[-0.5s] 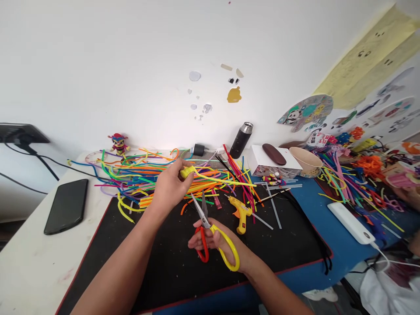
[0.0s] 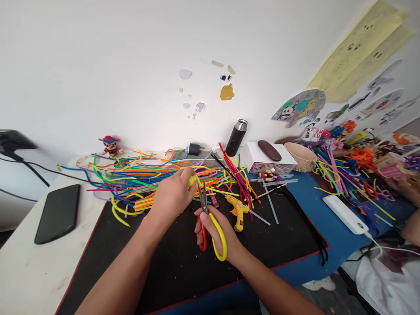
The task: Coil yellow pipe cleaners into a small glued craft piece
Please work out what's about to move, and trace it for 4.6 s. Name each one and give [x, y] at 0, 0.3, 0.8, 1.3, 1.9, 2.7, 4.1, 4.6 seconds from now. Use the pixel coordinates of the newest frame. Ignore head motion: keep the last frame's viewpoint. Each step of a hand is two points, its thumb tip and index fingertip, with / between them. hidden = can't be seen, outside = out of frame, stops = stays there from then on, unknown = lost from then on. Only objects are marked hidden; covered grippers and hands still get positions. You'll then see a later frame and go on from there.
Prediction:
scissors with red and yellow handles: [208, 221] [207, 217] [208, 217] [209, 221] [192, 244] stops
yellow pipe cleaner coil: [192, 180] [196, 186] [200, 190] [199, 195] [178, 173] [208, 186] [219, 197] [219, 202]
left hand: [191, 181]/[192, 176] [192, 187]/[194, 183] [194, 192]/[197, 189] [194, 195]/[198, 191] [189, 175]/[185, 170] [211, 183]/[207, 183] [227, 201]/[223, 204] [226, 207]/[228, 199]
right hand: [201, 212]/[195, 216] [199, 207]/[196, 213] [198, 206]/[200, 217] [196, 209]/[201, 219] [176, 253]/[187, 243] [204, 212]/[201, 219] [228, 198]/[223, 206] [228, 198]/[223, 207]

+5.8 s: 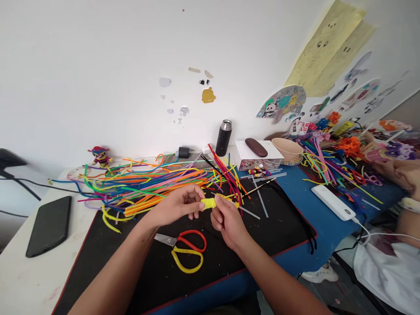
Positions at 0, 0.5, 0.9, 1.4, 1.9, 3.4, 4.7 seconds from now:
yellow pipe cleaner coil: [209, 203] [209, 192] [212, 198] [209, 192] [214, 195] [211, 201] [211, 202]
left hand: [208, 205]/[204, 202] [210, 194]/[203, 192] [217, 202]/[210, 197] [213, 197]/[205, 193] [214, 205]/[207, 196] [215, 202]/[207, 200] [215, 202]/[208, 202]
right hand: [216, 194]/[218, 209] [225, 189]/[214, 199] [218, 191]/[216, 199] [220, 187]/[217, 204] [218, 189]/[217, 202] [216, 195]/[215, 202] [215, 196]/[215, 205]

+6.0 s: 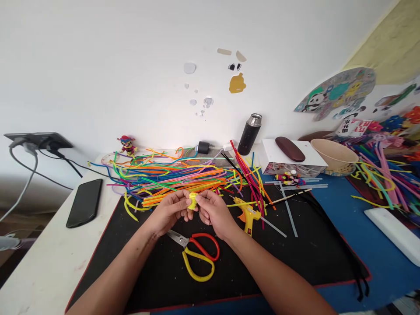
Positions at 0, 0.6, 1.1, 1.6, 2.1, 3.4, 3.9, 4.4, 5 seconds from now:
yellow pipe cleaner coil: [193, 201] [194, 198] [199, 199] [200, 205] [204, 201] [186, 209] [191, 217] [187, 212] [191, 215]
left hand: [193, 201]/[190, 202] [196, 199]/[192, 201] [198, 200]/[197, 200] [202, 209]/[198, 207] [205, 205]/[204, 198] [193, 209]/[196, 206] [200, 217]/[201, 216] [196, 211]/[195, 213] [200, 217]/[194, 209]
right hand: [195, 195]/[200, 201] [197, 193]/[201, 198] [206, 191]/[206, 200] [205, 199]/[204, 203] [206, 196]/[208, 198] [203, 198]/[200, 203] [201, 201]/[198, 206] [199, 202]/[199, 208] [191, 213]/[194, 212]

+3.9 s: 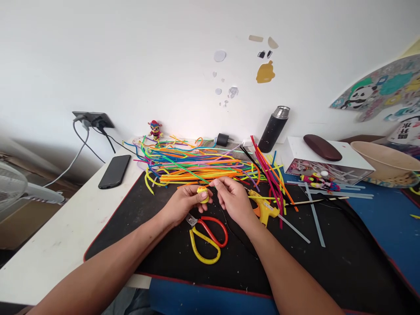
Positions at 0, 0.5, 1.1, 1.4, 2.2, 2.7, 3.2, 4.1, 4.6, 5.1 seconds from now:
yellow pipe cleaner coil: [203, 194] [200, 190] [203, 192] [205, 193] [204, 188] stops
left hand: [211, 194]/[212, 197] [208, 188]/[207, 193] [211, 193]/[206, 189] [205, 183]/[205, 189] [209, 193]/[206, 184] [210, 190]/[206, 186] [204, 185]/[206, 185] [205, 188]/[207, 182] [204, 187]/[205, 187] [203, 184]/[205, 185]
right hand: [214, 180]/[210, 187] [213, 181]/[211, 190] [203, 189]/[206, 193] [206, 188]/[208, 192] [208, 186]/[210, 190] [207, 186]/[207, 192] [206, 187]/[209, 193] [206, 187]/[211, 195] [205, 188]/[211, 198] [203, 189]/[209, 197]

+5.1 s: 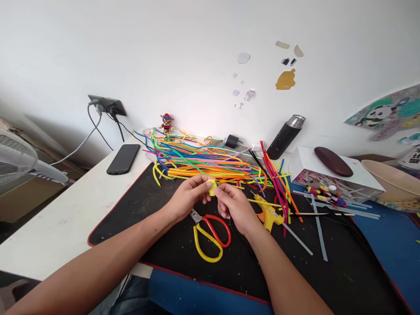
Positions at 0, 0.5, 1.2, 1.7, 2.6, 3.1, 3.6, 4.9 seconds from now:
yellow pipe cleaner coil: [212, 186] [213, 186] [212, 186] [212, 186] [211, 185] [211, 186] [211, 184] [206, 174]
left hand: [215, 182]/[214, 184] [212, 183]/[216, 183] [215, 183]/[214, 189] [214, 184]/[215, 187] [212, 182]/[209, 184] [211, 181]/[215, 183] [211, 181]/[212, 182] [207, 176]/[206, 172]
right hand: [214, 187]/[217, 196] [215, 187]/[218, 195] [215, 187]/[217, 196] [213, 189]/[214, 195] [214, 188]/[215, 200] [212, 189]/[212, 204] [214, 187]/[210, 200] [227, 179]/[219, 190]

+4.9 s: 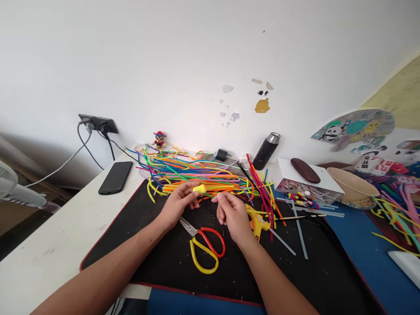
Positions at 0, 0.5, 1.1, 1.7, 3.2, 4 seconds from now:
yellow pipe cleaner coil: [199, 189] [203, 180] [198, 178] [201, 185] [199, 182] [204, 188]
short yellow pipe cleaner: hidden hidden hidden hidden [255, 181] [230, 202]
left hand: [201, 191]/[199, 186] [205, 182]/[203, 180] [199, 179]/[196, 179] [200, 186]/[198, 187] [199, 183]/[198, 185] [202, 188]/[203, 189]
right hand: [218, 192]/[212, 202] [245, 196]/[245, 201] [226, 212]/[228, 210] [236, 189]/[235, 192] [242, 189]/[242, 193] [230, 208]/[236, 213]

